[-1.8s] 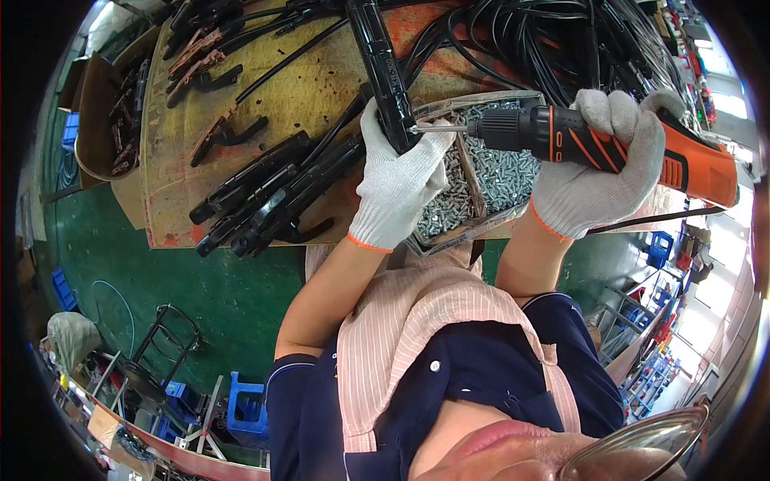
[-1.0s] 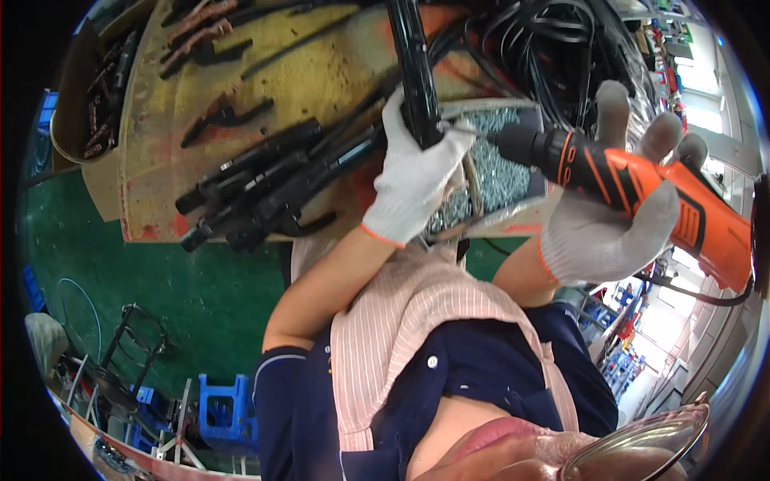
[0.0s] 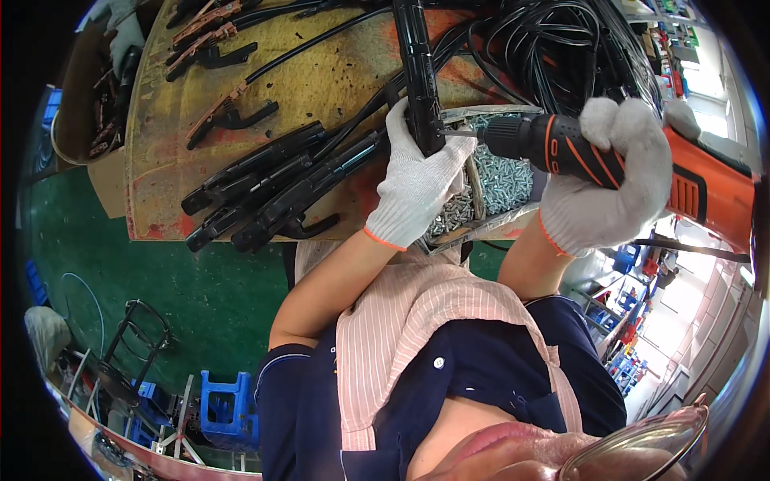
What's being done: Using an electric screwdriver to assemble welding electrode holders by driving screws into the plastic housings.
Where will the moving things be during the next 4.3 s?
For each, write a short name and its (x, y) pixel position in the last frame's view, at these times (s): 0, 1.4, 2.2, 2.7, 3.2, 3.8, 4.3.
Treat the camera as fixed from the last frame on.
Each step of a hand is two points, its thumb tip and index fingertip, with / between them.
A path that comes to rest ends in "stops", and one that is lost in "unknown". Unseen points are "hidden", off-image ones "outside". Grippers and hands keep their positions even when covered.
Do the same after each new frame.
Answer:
orange and black electric screwdriver: (626, 162) (562, 209) (562, 209) (562, 209) (562, 209) (562, 209) hidden
black electrode holder with cable: (417, 77) (351, 189) stops
black electrode holder housing with cable: hidden hidden outside (330, 14) (423, 64) (530, 119) (523, 138)
copper clamp jaw with black lever: (225, 115) hidden (208, 100) outside (382, 81) (471, 136) (492, 210)
left hand: (469, 139)/(414, 103) (259, 111)/(249, 115) (195, 113)/(204, 93) (232, 20)/outside (378, 114)/(364, 66) (479, 130)/(470, 170) (511, 110)/(520, 72)
right hand: (638, 129)/(675, 100) (493, 69)/(495, 40) (428, 11)/(423, 5) (338, 52)/outside (447, 84)/(451, 33) (578, 63)/(551, 34) (583, 38)/(571, 36)

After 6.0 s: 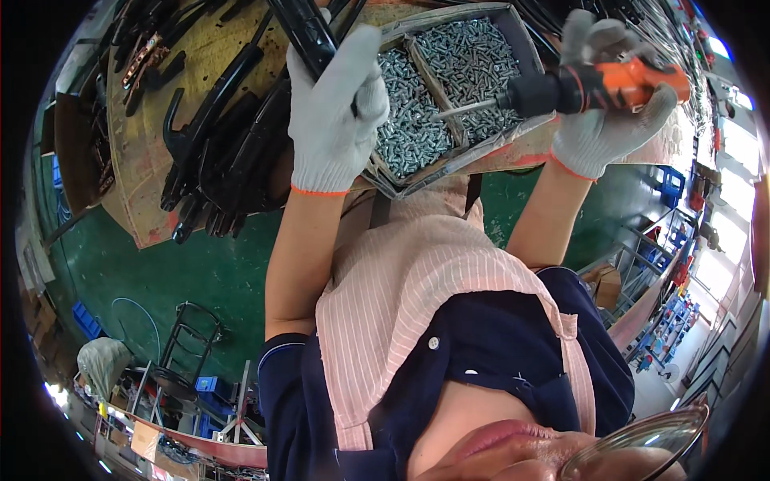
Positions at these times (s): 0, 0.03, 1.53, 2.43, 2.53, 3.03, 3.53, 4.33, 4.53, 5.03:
orange and black electric screwdriver: (596, 87) (594, 81) (582, 96) (575, 84) (568, 81) (578, 82) (573, 84) (621, 68) (652, 51) (665, 41)
black electrode holder housing with cable: (307, 34) (309, 36) (318, 33) (320, 30) (319, 34) (323, 30) (323, 34) (327, 27) (327, 23) (338, 24)
left hand: (352, 34)/(351, 19) (357, 35)/(351, 18) (346, 43)/(332, 40) (348, 57)/(345, 41) (353, 58)/(346, 43) (314, 54)/(348, 47) (298, 47)/(356, 53) (387, 46)/(354, 41) (406, 66)/(351, 39) (407, 77)/(355, 29)
right hand: (659, 84)/(638, 36) (664, 80)/(642, 34) (601, 90)/(605, 76) (609, 70)/(612, 52) (610, 69)/(611, 50) (621, 68)/(620, 55) (616, 70)/(617, 58) (676, 85)/(674, 57) (681, 84)/(686, 59) (681, 72)/(681, 51)

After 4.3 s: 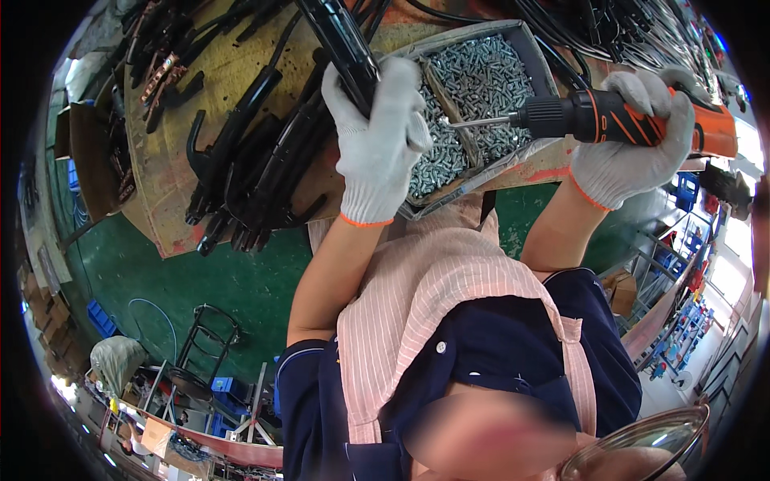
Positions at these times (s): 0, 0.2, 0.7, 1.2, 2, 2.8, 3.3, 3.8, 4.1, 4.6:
orange and black electric screwdriver: (626, 120) (637, 115) (635, 111) (627, 98) (600, 101) (626, 103) (610, 108) (609, 144) (616, 132) (617, 120)
black electrode holder housing with cable: (346, 51) (346, 46) (357, 47) (347, 41) (320, 56) (329, 40) (336, 46) (345, 41) stops
left hand: (405, 72)/(373, 63) (424, 91)/(370, 61) (426, 102)/(374, 51) (429, 104)/(371, 52) (363, 81)/(360, 51) (338, 66)/(368, 59) (306, 75)/(401, 87) (315, 74)/(403, 82) (317, 74)/(404, 83) (318, 77)/(406, 88)
right hand: (685, 110)/(684, 80) (689, 111)/(695, 84) (689, 99)/(691, 76) (681, 84)/(684, 68) (638, 82)/(645, 60) (699, 97)/(697, 72) (676, 98)/(680, 75) unknown

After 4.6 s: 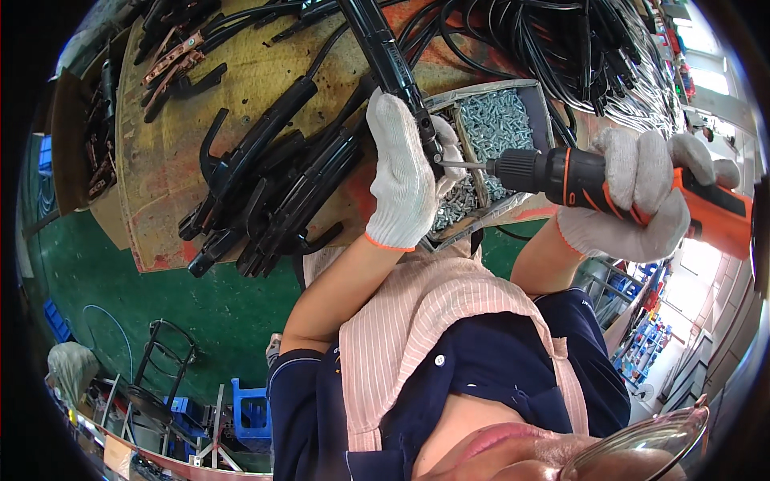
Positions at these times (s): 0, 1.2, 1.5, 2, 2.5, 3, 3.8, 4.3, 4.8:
orange and black electric screwdriver: (626, 192) (642, 193) (641, 208) (625, 199) (629, 191) (587, 132) (633, 197) (636, 211) (639, 195)
black electrode holder housing with cable: (390, 70) (364, 63) (365, 94) (355, 88) (361, 91) (383, 83) (401, 83) (417, 83) (422, 85)
left hand: (357, 103)/(437, 129) (426, 100)/(394, 86) (455, 145)/(403, 95) (441, 144)/(388, 96) (455, 139)/(404, 105) (469, 148)/(413, 104) (467, 152)/(405, 104) (481, 147)/(419, 106) (474, 150)/(418, 109)
right hand: (663, 202)/(740, 177) (692, 203)/(718, 186) (667, 201)/(678, 192) (641, 183)/(647, 181) (662, 184)/(660, 178) (641, 127)/(642, 115) (677, 203)/(700, 176) (682, 207)/(699, 181) (664, 186)/(702, 154)

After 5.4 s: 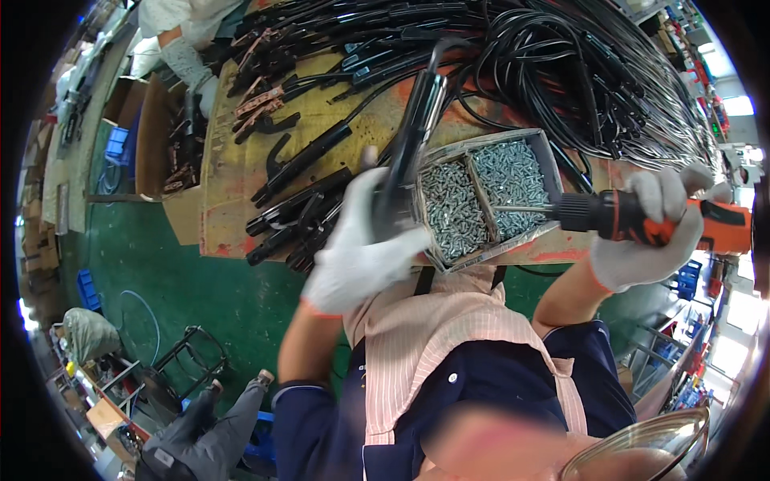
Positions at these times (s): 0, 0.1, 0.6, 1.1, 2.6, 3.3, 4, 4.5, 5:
orange and black electric screwdriver: (656, 219) (638, 187) (518, 159) (515, 174) stops
black electrode holder housing with cable: (411, 144) (349, 185) (339, 212) (339, 212) (339, 212) hidden hidden hidden hidden
black electrode holder housing with cable: hidden hidden (384, 71) (382, 77) (384, 99) (454, 115) (461, 153) (474, 164) (486, 159)
copper clamp jaw with black lever: (265, 121) (265, 121) (265, 121) (270, 125) (338, 110) (410, 142) (436, 196) hidden hidden
left hand: (415, 232)/(385, 175) (320, 238)/(318, 181) (254, 179)/(260, 154) (266, 135)/(275, 122) (340, 136)/(320, 115) (404, 112)/(449, 179) (436, 121)/(426, 90) (451, 123)/(449, 88) (466, 140)/(477, 111)
right hand: (684, 203)/(706, 169) (652, 165)/(664, 131) (511, 153)/(523, 121) (403, 82)/(399, 58) (429, 77)/(401, 57) (502, 53)/(487, 31) (482, 45)/(470, 65) (488, 58)/(477, 75) (509, 32)/(500, 55)

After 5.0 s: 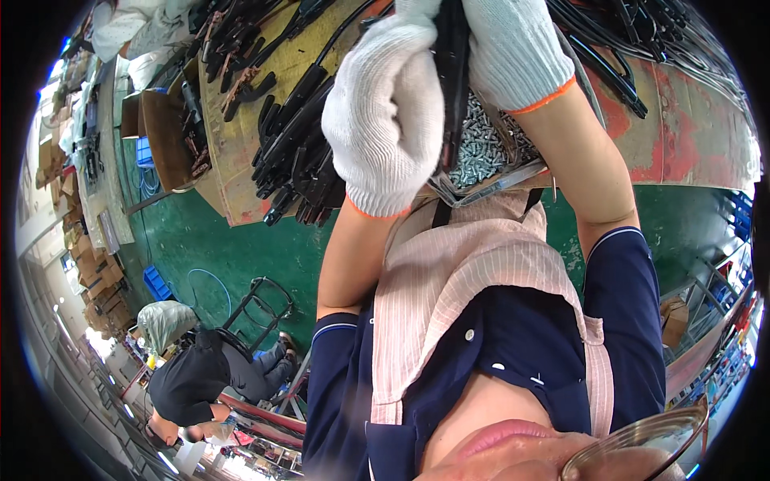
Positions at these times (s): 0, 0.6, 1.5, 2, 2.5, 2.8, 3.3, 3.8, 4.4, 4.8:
orange and black electric screwdriver: (530, 78) (529, 76) (629, 127) (616, 148) (636, 120) (624, 81) (601, 69) (556, 91) (658, 96) (669, 94)
black electrode holder housing with cable: (452, 66) (371, 55) (389, 64) (392, 67) (385, 51) (393, 67) (392, 60) (392, 56) (381, 47) (373, 44)
left hand: (425, 48)/(411, 9) (421, 61)/(396, 45) (431, 48)/(401, 37) (435, 50)/(405, 38) (383, 56)/(436, 66) (338, 78)/(407, 54) (343, 77)/(394, 48) (360, 69)/(439, 74) (372, 65)/(432, 74) (404, 69)/(411, 45)
right hand: outside (525, 69)/(542, 23) (676, 139)/(668, 69) (597, 133)/(584, 156) (665, 100)/(659, 69) (666, 55)/(652, 34) (631, 36)/(634, 19) (523, 47)/outside (696, 71)/(694, 51) (653, 53)/(687, 51)

